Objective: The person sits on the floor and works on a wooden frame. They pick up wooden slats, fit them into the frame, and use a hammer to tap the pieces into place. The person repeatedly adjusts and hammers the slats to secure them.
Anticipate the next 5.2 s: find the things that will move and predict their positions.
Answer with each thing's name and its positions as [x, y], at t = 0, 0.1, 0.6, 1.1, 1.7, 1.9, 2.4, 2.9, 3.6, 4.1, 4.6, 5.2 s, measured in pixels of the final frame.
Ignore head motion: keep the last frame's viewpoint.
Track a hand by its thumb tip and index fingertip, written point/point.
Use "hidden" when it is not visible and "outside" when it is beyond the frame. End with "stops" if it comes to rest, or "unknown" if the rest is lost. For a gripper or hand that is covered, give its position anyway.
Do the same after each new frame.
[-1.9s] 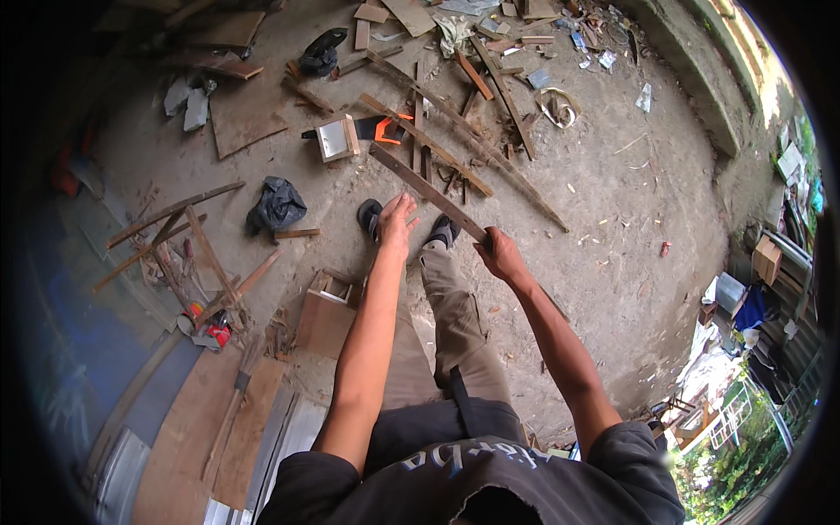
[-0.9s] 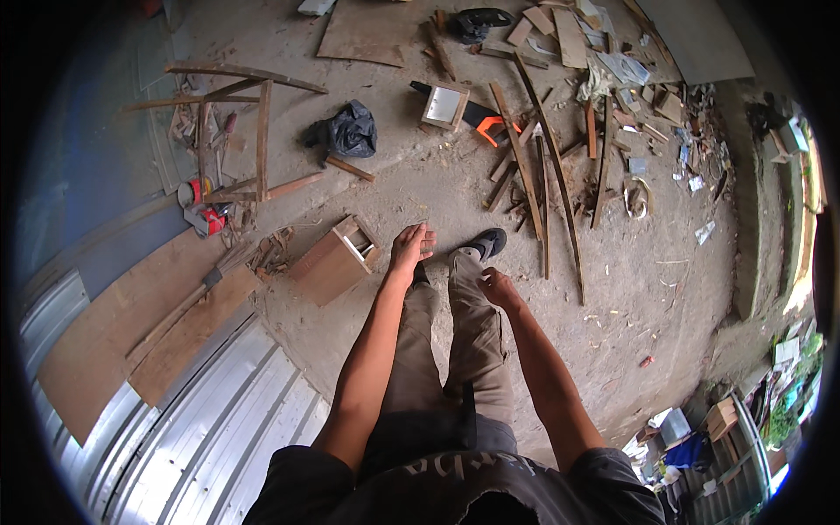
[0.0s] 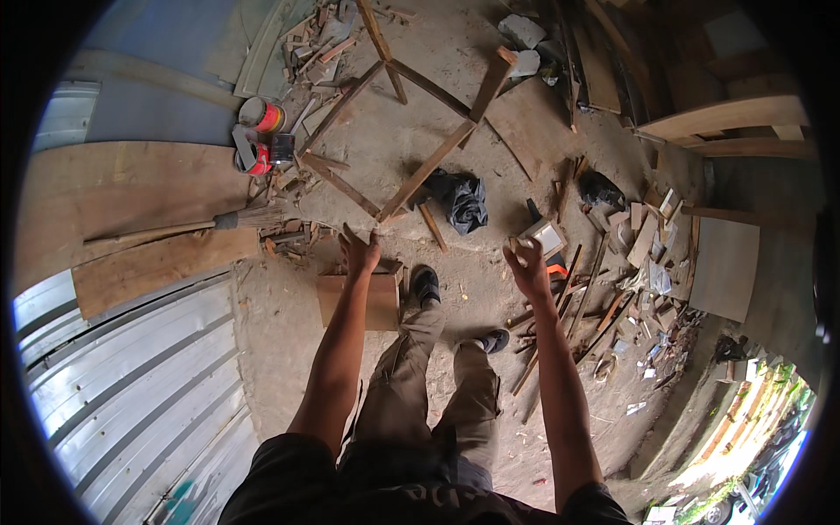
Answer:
wooden chair frame: [390, 138] [390, 138] [381, 135] [387, 98] [395, 81] [393, 86] [396, 98] [393, 103] [408, 71] [412, 77] [423, 79] [425, 95]
left hand: [375, 231]/[342, 225] [385, 223]/[349, 208] [371, 209]/[367, 211] [365, 168]/[364, 170] [393, 155]/[359, 143] [400, 155]/[370, 146] [410, 174]/[389, 153] [351, 85]/[338, 89] [351, 67]/[348, 91] [357, 75]/[357, 97] [366, 77]/[368, 100] [360, 120]/[366, 133]
right hand: [504, 254]/[528, 235] [499, 190]/[531, 169] [487, 85]/[491, 74] [493, 38]/[494, 32] [483, 33]/[493, 29] [480, 40]/[490, 36] [477, 168]/[505, 155] [435, 129]/[443, 145] [474, 68]/[465, 86] [459, 92]/[459, 105] [475, 103]/[477, 125] [487, 142]/[475, 157]

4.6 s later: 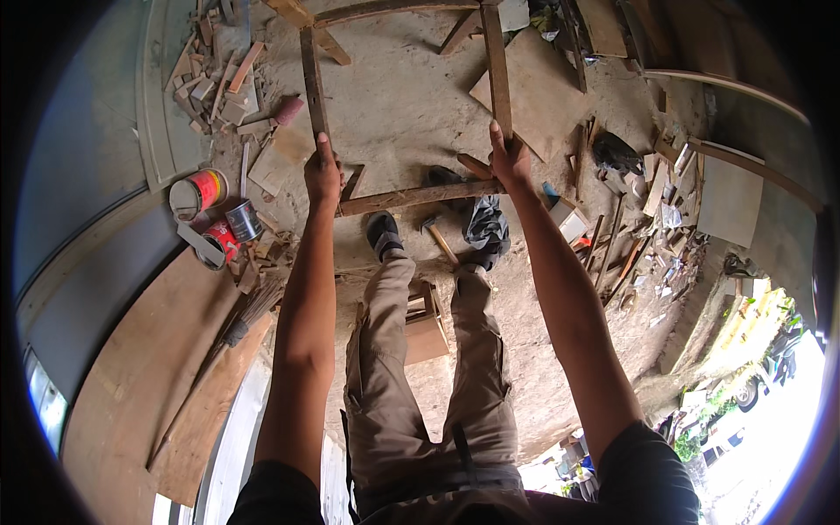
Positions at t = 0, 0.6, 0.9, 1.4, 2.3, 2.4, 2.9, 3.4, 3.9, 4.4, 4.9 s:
left hand: [323, 134]/[339, 160] [336, 182]/[349, 190] [346, 192]/[344, 196] [354, 196]/[351, 197] [327, 179]/[343, 191] [293, 161]/[300, 170] [325, 101]/[313, 114] [325, 101]/[314, 114] [328, 102]/[319, 114] [334, 98]/[326, 116] [334, 99]/[327, 117]
right hand: [493, 125]/[495, 147] [508, 161]/[492, 175] [485, 167]/[480, 174] [496, 175]/[486, 177] [494, 170]/[486, 175] [488, 168]/[480, 174] [489, 171]/[481, 176] [526, 110]/[490, 121] [500, 113]/[496, 137] [503, 115]/[501, 138] [500, 121]/[522, 102]

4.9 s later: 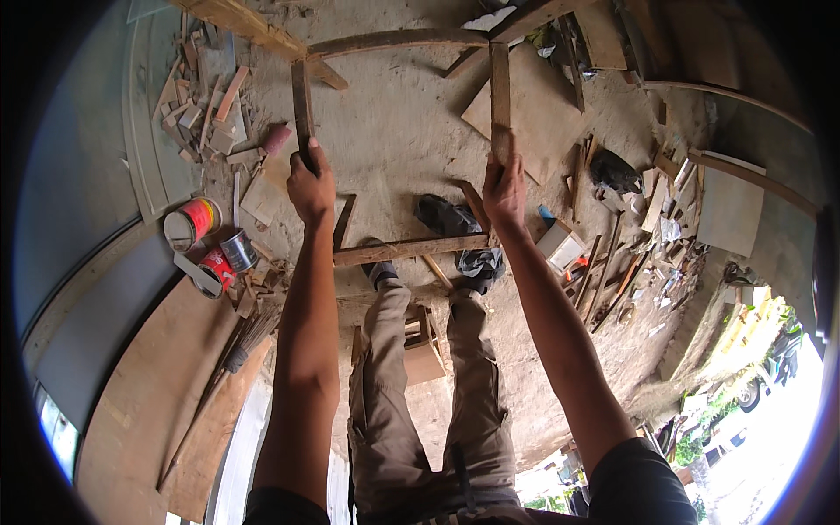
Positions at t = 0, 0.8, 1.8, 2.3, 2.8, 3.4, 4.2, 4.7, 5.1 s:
wooden chair frame: [404, 144] [404, 133] [409, 142] [406, 144] [403, 140] [403, 146] [401, 151] [398, 160] [395, 151]
left hand: [315, 141]/[311, 157] [320, 145]/[313, 163] [322, 142]/[312, 162] [316, 146]/[310, 164] [319, 142]/[311, 163] [319, 140]/[311, 162] [315, 142]/[303, 157] [489, 156]/[507, 174] [508, 155]/[501, 183]
right hand: [491, 158]/[516, 136] [490, 140]/[513, 100] [493, 150]/[513, 100] [489, 150]/[513, 101] [489, 144]/[514, 99] [517, 159]/[507, 161] [462, 205]/[459, 209] [465, 189]/[459, 194] [467, 195]/[459, 199]

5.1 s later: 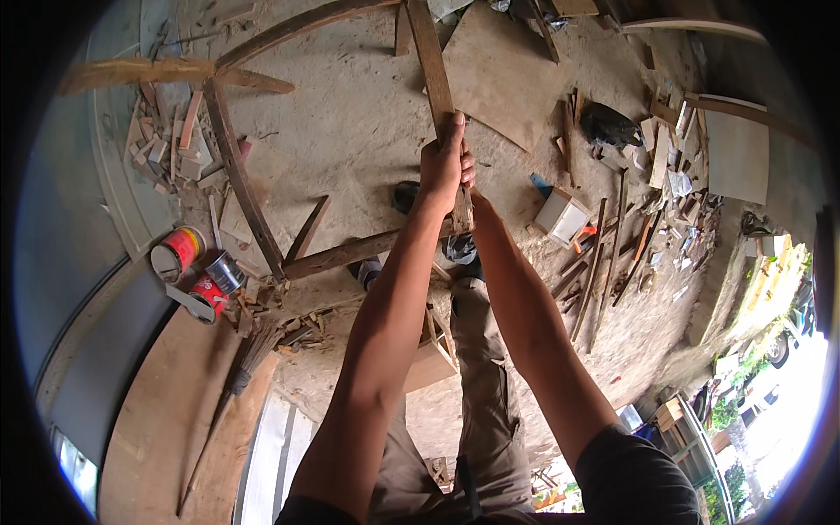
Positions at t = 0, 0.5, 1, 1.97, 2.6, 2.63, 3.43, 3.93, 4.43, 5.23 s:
wooden chair frame: [344, 142] [335, 144] [335, 143] [337, 129] [341, 132] [341, 130] [351, 126] [355, 101] [350, 133] [348, 136]
left hand: [461, 115]/[462, 151] [459, 115]/[459, 150] [465, 116]/[461, 150] [445, 117]/[447, 152] [282, 177]/[250, 165] [276, 189]/[239, 177] [284, 223]/[242, 196] [282, 213]/[241, 187] [294, 240]/[263, 213] [461, 317]/[463, 293]
right hand: [442, 176]/[433, 181] [451, 172]/[443, 178] [446, 168]/[434, 178] [469, 176]/[456, 186] [474, 171]/[452, 183] [473, 172]/[451, 180] [481, 158]/[473, 128] [493, 140]/[488, 110] [510, 220]/[530, 193] [574, 264]/[581, 246]

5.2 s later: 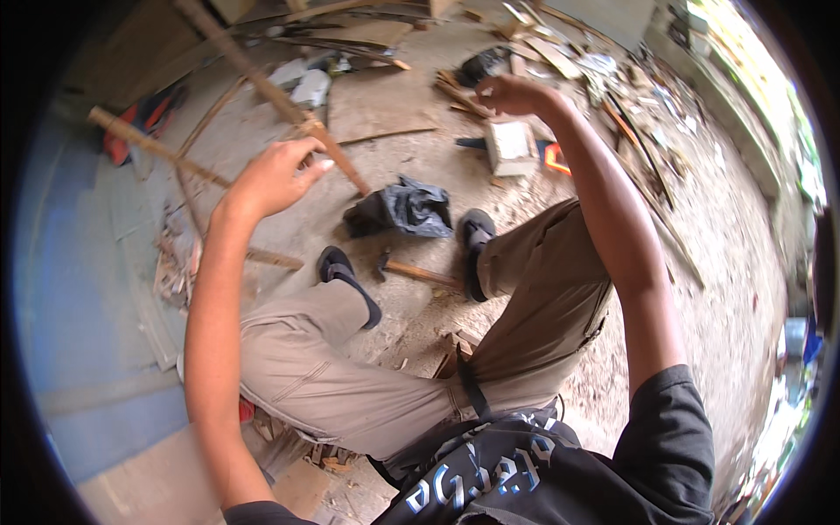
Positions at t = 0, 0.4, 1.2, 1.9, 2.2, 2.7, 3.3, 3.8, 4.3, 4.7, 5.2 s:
long weathered wooden strip: [652, 207] [652, 207] [652, 207] [652, 207] [652, 207] [652, 207] [652, 207] [652, 207] [652, 207] [632, 140] [638, 132]
left hand: [331, 172]/[325, 156] [387, 187]/[386, 177] [444, 174]/[441, 161] [448, 161]/[443, 154] [434, 165]/[428, 160] [377, 199]/[377, 198] [392, 260]/[385, 256] [439, 186]/[434, 177] [490, 139]/[487, 132] [470, 180]/[470, 176] [470, 174]/[468, 169]
right hand: [473, 104]/[480, 100] [563, 148]/[572, 149] [581, 199]/[598, 197] [585, 202]/[594, 208] [574, 186]/[587, 185] [449, 218]/[448, 194] [472, 219]/[476, 197] [541, 191]/[558, 178] [616, 158]/[633, 159] [608, 164]/[619, 160] [608, 165]/[619, 160]

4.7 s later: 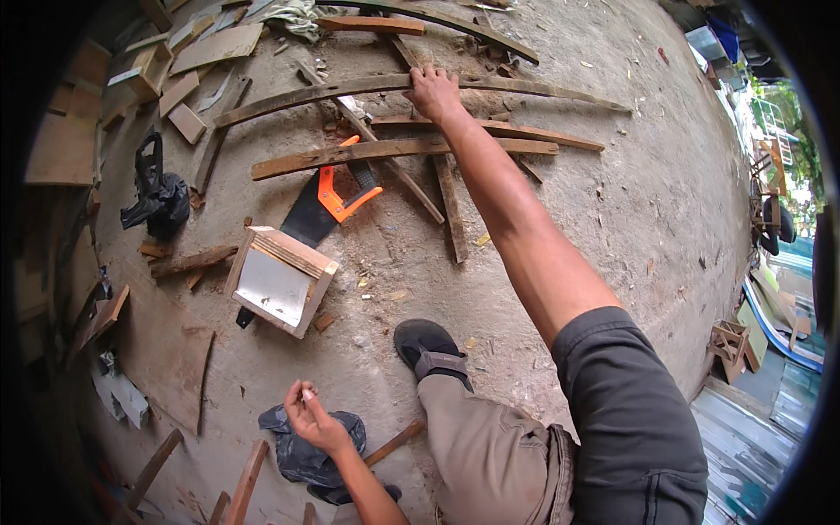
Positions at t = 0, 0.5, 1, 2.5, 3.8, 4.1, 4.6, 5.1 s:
brown wooden slat with nails: [404, 147] [404, 147] [401, 150] outside outside outside outside hidden
long weathered wooden strip: [436, 81] [460, 99] outside stops
claw hammer with wooden handle: [391, 445] [391, 445] [391, 445] [367, 419] outside outside outside outside
left hand: [306, 391]/[299, 380] [300, 406]/[291, 394] [306, 478]/[294, 466] unknown
right hand: [409, 93]/[417, 71] [415, 108]/[424, 83] [397, 162]/[395, 133] [395, 407]/[380, 401] outside outside outside outside

